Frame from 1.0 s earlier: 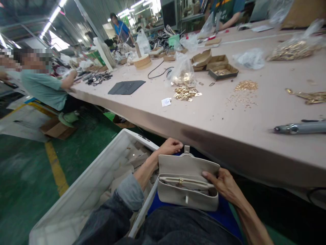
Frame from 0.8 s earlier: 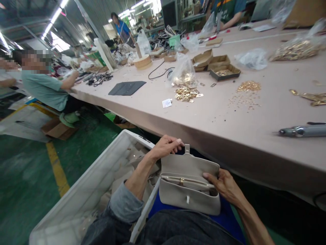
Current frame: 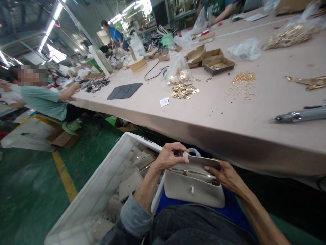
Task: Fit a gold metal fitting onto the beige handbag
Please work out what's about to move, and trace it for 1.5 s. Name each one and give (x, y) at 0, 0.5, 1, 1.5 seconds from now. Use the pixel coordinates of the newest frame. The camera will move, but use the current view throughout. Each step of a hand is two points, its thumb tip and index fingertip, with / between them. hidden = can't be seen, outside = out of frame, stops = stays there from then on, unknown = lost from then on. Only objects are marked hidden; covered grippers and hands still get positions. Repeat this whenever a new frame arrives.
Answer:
left hand: (192, 162)/(191, 153) (178, 136)/(177, 136) (191, 138)/(193, 143) (197, 153)/(192, 152)

